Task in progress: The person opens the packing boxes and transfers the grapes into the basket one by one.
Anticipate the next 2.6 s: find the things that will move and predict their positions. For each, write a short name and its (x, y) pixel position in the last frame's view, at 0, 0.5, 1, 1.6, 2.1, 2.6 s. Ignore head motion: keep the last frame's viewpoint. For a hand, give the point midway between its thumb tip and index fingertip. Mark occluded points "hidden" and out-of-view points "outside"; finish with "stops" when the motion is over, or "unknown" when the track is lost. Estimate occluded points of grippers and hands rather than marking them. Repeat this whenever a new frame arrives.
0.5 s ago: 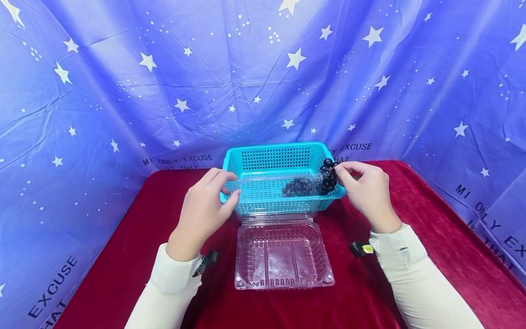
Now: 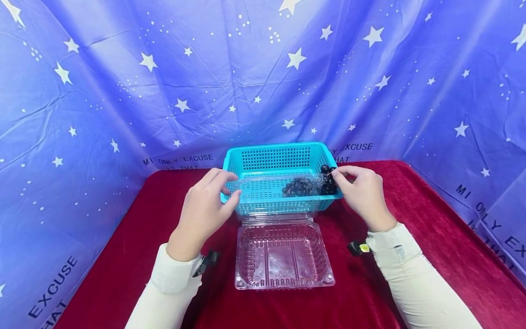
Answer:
small bunch of dark grapes: (328, 181) (326, 183) (320, 186) (315, 183) (311, 185) (311, 184)
right hand: (342, 171) (339, 175) (331, 178) (327, 180) (320, 184) (322, 183)

